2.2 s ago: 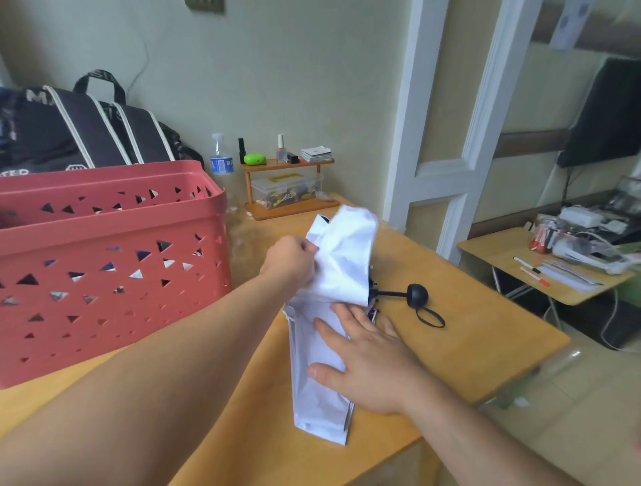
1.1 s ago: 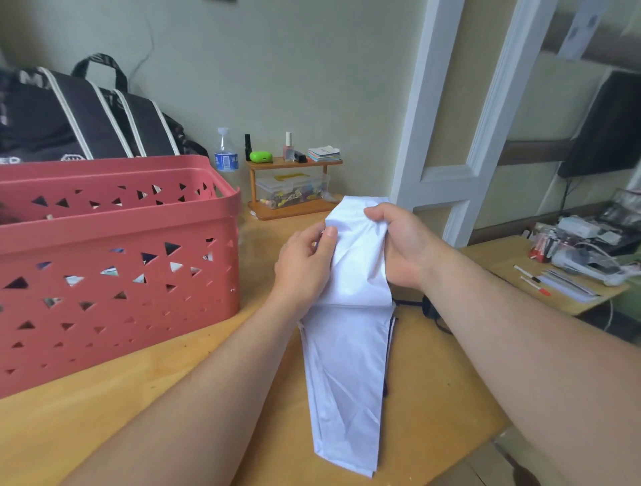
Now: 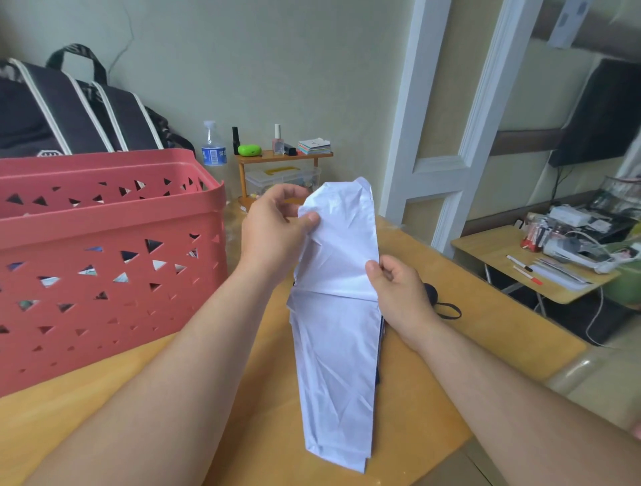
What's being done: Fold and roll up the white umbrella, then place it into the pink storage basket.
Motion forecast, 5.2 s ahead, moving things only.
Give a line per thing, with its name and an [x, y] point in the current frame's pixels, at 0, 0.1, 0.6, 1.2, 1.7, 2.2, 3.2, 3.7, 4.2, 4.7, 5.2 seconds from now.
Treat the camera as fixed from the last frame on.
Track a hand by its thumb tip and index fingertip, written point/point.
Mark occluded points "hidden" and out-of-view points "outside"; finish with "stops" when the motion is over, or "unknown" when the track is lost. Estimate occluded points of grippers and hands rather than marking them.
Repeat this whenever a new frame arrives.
white folding umbrella: [337, 298] [336, 300] [336, 298] [335, 301] [334, 306] [341, 294] [345, 315] [344, 324] [339, 324] [341, 311] [343, 309]
left hand: [314, 213]/[308, 196] [315, 203]/[310, 194] [331, 225]/[334, 194] [319, 201]/[319, 188] [326, 203]/[323, 175] [338, 209]/[324, 174] [321, 274]/[326, 227] [332, 300]/[312, 251] [330, 294]/[313, 268] [293, 288]/[300, 287] [307, 273]/[305, 295]
right hand: [368, 262]/[382, 284] [364, 263]/[364, 272] [314, 360]/[311, 311] [315, 365]/[311, 319] [353, 292]/[351, 300] [371, 182]/[391, 146] [362, 290]/[365, 251] [359, 328]/[356, 303] [344, 369]/[350, 262] [401, 277]/[385, 236] [384, 280]/[371, 267]

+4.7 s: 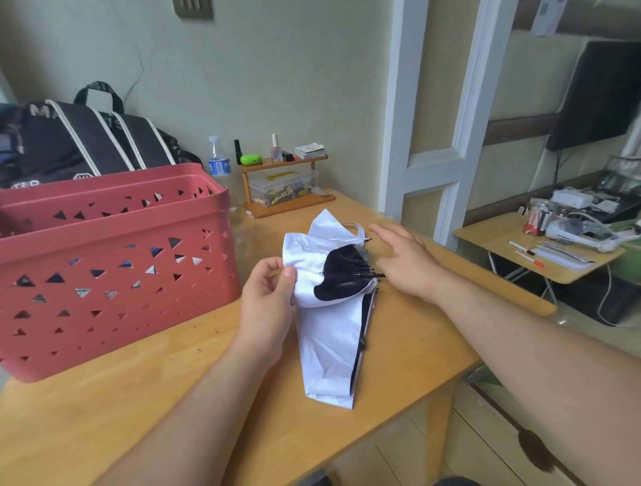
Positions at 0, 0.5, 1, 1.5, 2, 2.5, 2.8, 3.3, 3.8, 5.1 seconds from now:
left hand: [290, 270]/[296, 270] [299, 255]/[300, 275] [302, 257]/[294, 283] [318, 292]/[312, 262] [312, 299]/[314, 283] [319, 323]/[315, 283] [319, 329]/[304, 289] [318, 329]/[303, 291] [289, 343]/[319, 340] [350, 299]/[346, 279]
right hand: [384, 258]/[369, 223] [370, 261]/[359, 252] [373, 273]/[363, 269] [380, 321]/[374, 313] [361, 326]/[383, 320] [341, 315]/[340, 306] [336, 326]/[337, 291] [320, 324]/[326, 325] [332, 352]/[332, 355] [339, 414]/[329, 420]

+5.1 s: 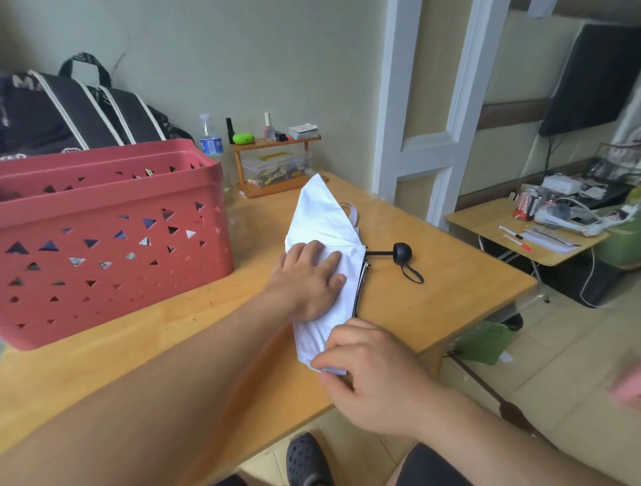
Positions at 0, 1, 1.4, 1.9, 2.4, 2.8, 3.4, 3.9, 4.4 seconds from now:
white folding umbrella: [329, 264] [316, 260] [324, 261] [326, 259] [325, 258] [324, 258] [325, 272] stops
left hand: [342, 272]/[338, 254] [350, 387]/[355, 327] [283, 231]/[289, 233] [331, 182]/[307, 180] [311, 144]/[292, 145] [304, 186]/[302, 155] [315, 219]/[298, 172] [303, 206]/[295, 188] [307, 208]/[301, 184]
right hand: [329, 374]/[320, 380] [329, 258]/[332, 258] [314, 309]/[299, 274] [312, 308]/[293, 286] [312, 309]/[289, 291] [348, 230]/[356, 230] [335, 208]/[337, 193] [327, 210]/[333, 178] [320, 200]/[326, 181]

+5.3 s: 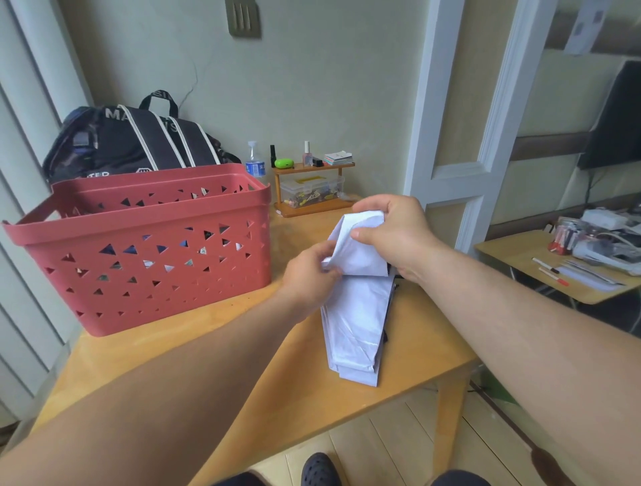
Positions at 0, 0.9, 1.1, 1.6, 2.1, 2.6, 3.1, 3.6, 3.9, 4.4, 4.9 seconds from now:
left hand: [336, 270]/[345, 252] [338, 379]/[335, 383] [322, 289]/[327, 291] [369, 274]/[370, 253] [373, 302]/[371, 272] [379, 384]/[382, 336] [371, 349]/[373, 373] [356, 330]/[348, 294] [364, 366]/[351, 305] [322, 247]/[316, 259] [357, 204]/[351, 213]
right hand: [352, 233]/[352, 207] [348, 335]/[348, 335] [351, 343]/[341, 349] [369, 362]/[357, 365] [396, 297]/[384, 270] [401, 286]/[382, 273] [359, 319]/[349, 292] [353, 347]/[352, 286] [360, 278]/[359, 279] [351, 338]/[360, 294] [352, 338]/[361, 295]

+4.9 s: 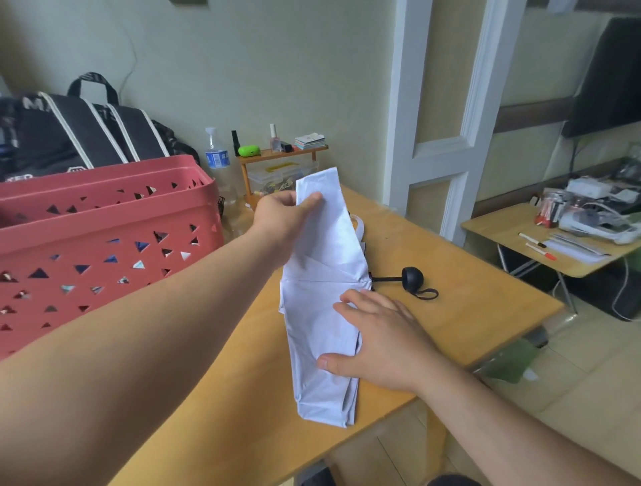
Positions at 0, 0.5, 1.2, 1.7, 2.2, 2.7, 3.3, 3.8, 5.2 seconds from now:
white folding umbrella: [325, 288] [323, 293] [323, 292] [320, 314] [321, 323] [320, 320] [329, 319] [322, 302] [318, 313]
left hand: [321, 195]/[316, 206] [304, 202]/[299, 207] [309, 177]/[302, 176] [306, 252]/[310, 254] [296, 347]/[294, 330] [312, 405]/[307, 374] [336, 301]/[344, 287] [354, 355]/[349, 309] [330, 401]/[327, 404]
right hand: [320, 356]/[333, 300] [320, 357]/[333, 301] [320, 356]/[334, 301] [360, 306]/[368, 308] [341, 340]/[336, 342] [334, 382]/[333, 384] [333, 419]/[324, 407] [361, 291]/[346, 288] [339, 330]/[342, 314]

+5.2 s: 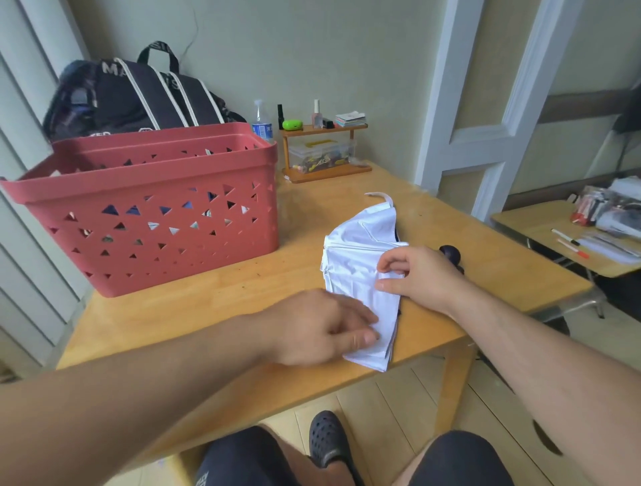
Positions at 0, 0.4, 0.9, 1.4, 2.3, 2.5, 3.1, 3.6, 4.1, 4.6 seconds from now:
white folding umbrella: [361, 268] [366, 268] [365, 266] [365, 264] [369, 257] [369, 256] [369, 255] [360, 276] [367, 286] [366, 290]
left hand: [372, 335]/[365, 342] [373, 339]/[356, 275] [353, 344]/[351, 282] [362, 207]/[349, 214] [360, 176]/[362, 171] [360, 176]/[354, 173] [373, 149]/[367, 150] [373, 226]/[370, 226] [363, 242]/[359, 244] [358, 305]/[363, 300]
right hand: [375, 287]/[379, 273] [379, 337]/[372, 261] [354, 316]/[365, 277] [354, 326]/[367, 271] [353, 326]/[364, 274] [353, 326]/[363, 275] [354, 325]/[365, 270] [369, 300]/[361, 282] [383, 276]/[411, 263] [409, 288]/[391, 281]

